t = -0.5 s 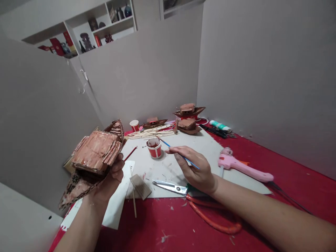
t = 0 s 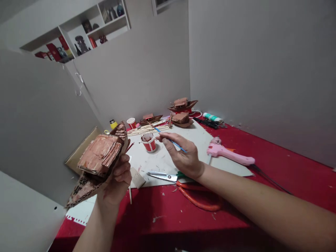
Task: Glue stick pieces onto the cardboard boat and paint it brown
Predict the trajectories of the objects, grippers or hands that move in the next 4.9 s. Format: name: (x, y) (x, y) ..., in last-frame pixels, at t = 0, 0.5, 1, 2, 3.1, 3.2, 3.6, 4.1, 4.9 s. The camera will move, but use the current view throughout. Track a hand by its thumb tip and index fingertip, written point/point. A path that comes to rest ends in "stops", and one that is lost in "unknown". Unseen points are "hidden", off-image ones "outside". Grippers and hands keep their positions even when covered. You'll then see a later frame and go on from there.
brown cardboard boat: (100, 161) (126, 163) (106, 166) (111, 153) (117, 154) (117, 154) (117, 154) (114, 153) (117, 154)
blue paintbrush: (169, 138) (165, 138) (171, 134) (167, 124) (150, 133) (150, 133) (153, 129) (153, 127) (149, 138)
left hand: (119, 158)/(124, 143) (138, 163)/(142, 148) (125, 160)/(129, 143) (104, 154)/(115, 145) (111, 155)/(117, 147) unknown
right hand: (162, 141)/(158, 135) (155, 146)/(157, 137) (161, 138)/(162, 133) (163, 123)/(160, 126) (148, 148)/(143, 130) (150, 151)/(144, 132) (148, 142)/(145, 125) (147, 126)/(150, 131) (148, 137)/(149, 140)

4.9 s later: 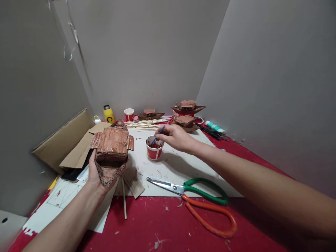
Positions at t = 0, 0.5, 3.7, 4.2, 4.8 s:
brown cardboard boat: (112, 150) (115, 149) (126, 167) (127, 167) (130, 170)
blue paintbrush: (158, 136) (169, 132) (200, 156) (196, 155) (195, 145)
left hand: (102, 148)/(114, 141) (105, 150)/(115, 142) (115, 156)/(124, 148) (117, 154)/(131, 150) (120, 162)/(130, 154)
right hand: (157, 135)/(157, 138) (170, 126)/(170, 130) (207, 150)/(200, 154) (203, 150)/(196, 155) (207, 144)/(198, 143)

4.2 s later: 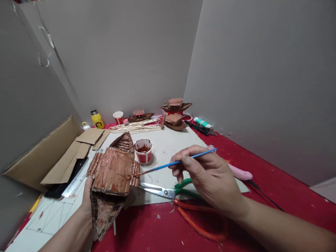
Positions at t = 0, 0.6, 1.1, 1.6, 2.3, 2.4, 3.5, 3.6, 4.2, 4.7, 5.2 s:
brown cardboard boat: (113, 179) (118, 181) (124, 179) (127, 182) (125, 182) (124, 179) (121, 175) (121, 174) (113, 172) stops
blue paintbrush: (176, 162) (174, 152) (170, 156) (168, 156) (166, 169) (167, 174) (168, 170) (166, 171) (172, 159) (170, 162) (171, 164)
left hand: (102, 165)/(117, 159) (107, 173)/(118, 163) (112, 165)/(121, 163) (114, 170)/(122, 168) (112, 169)/(119, 167) (110, 168)/(118, 165) (106, 161)/(121, 155) (106, 161)/(120, 155) (103, 167)/(120, 159) (100, 166)/(117, 159) (100, 165)/(118, 158)
right hand: (182, 158)/(176, 162) (185, 150)/(178, 149) (182, 156)/(176, 153) (180, 155)/(174, 152) (177, 165)/(168, 166) (177, 169)/(167, 170) (174, 164)/(166, 166) (173, 165)/(164, 166) (176, 157)/(169, 157) (175, 159)/(169, 161) (175, 160)/(168, 163)

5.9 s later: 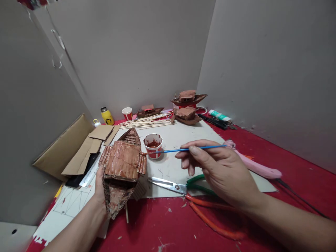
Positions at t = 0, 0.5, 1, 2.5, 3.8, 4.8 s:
brown cardboard boat: (122, 167) (122, 166) hidden (132, 164) (120, 152) (177, 149)
blue paintbrush: (184, 150) (178, 150) (182, 154) (184, 169) (215, 147) hidden
right hand: (188, 148)/(181, 151) (186, 145)/(181, 150) (188, 150)/(181, 154) (188, 171)/(179, 167) (209, 149)/(200, 139) (224, 174)/(192, 130)

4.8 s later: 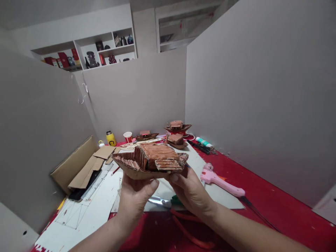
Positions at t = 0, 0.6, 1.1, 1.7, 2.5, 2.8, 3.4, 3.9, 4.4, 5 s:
brown cardboard boat: (151, 161) (161, 142) (149, 161) (126, 167) (115, 162) (113, 161) (115, 160) (114, 159) (115, 160) (117, 162)
blue paintbrush: hidden hidden hidden (170, 163) (166, 156) (155, 150) (156, 144) (164, 146) (155, 151) (155, 151)
red paper cup of brown paint: (145, 165) (145, 165) (145, 165) (145, 165) (145, 165) (145, 165) (151, 162) stops
left hand: (158, 178)/(145, 158) (141, 179)/(135, 164) (144, 175)/(136, 151) (129, 181)/(113, 161) (116, 170)/(111, 161) (114, 167)/(109, 158) (110, 165)/(110, 158) (108, 165)/(110, 160) (110, 164)/(111, 160) (112, 166)/(113, 162)
right hand: (168, 172)/(161, 151) (181, 151)/(175, 147) (161, 169)/(159, 149) (160, 172)/(159, 157) (158, 163)/(159, 151) (146, 169)/(149, 147) (149, 165)/(148, 146) (156, 153)/(156, 141) (155, 148)/(151, 149) (154, 147)/(153, 151)

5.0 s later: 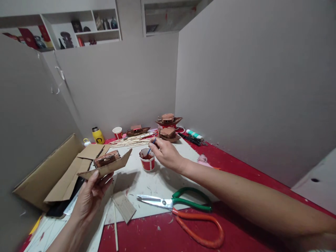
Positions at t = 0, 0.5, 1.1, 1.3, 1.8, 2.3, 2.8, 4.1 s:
brown cardboard boat: (107, 165) (107, 165) (107, 164) (107, 165) (107, 166) (109, 166) (108, 167) (122, 172)
blue paintbrush: (151, 148) (148, 151) (149, 151) (150, 152) (155, 155) (158, 157) (159, 156) (157, 181)
left hand: (101, 171)/(101, 165) (101, 171)/(102, 166) (100, 171)/(101, 165) (100, 171)/(102, 167) (101, 172)/(104, 167) (102, 172)/(105, 167) (101, 171)/(105, 167) (114, 178)/(119, 174)
right hand: (149, 144)/(148, 148) (147, 148)/(147, 153) (147, 149)/(147, 155) (150, 150)/(148, 154) (157, 157)/(153, 157) (161, 158)/(156, 158) (162, 158)/(156, 157) (161, 186)/(157, 180)

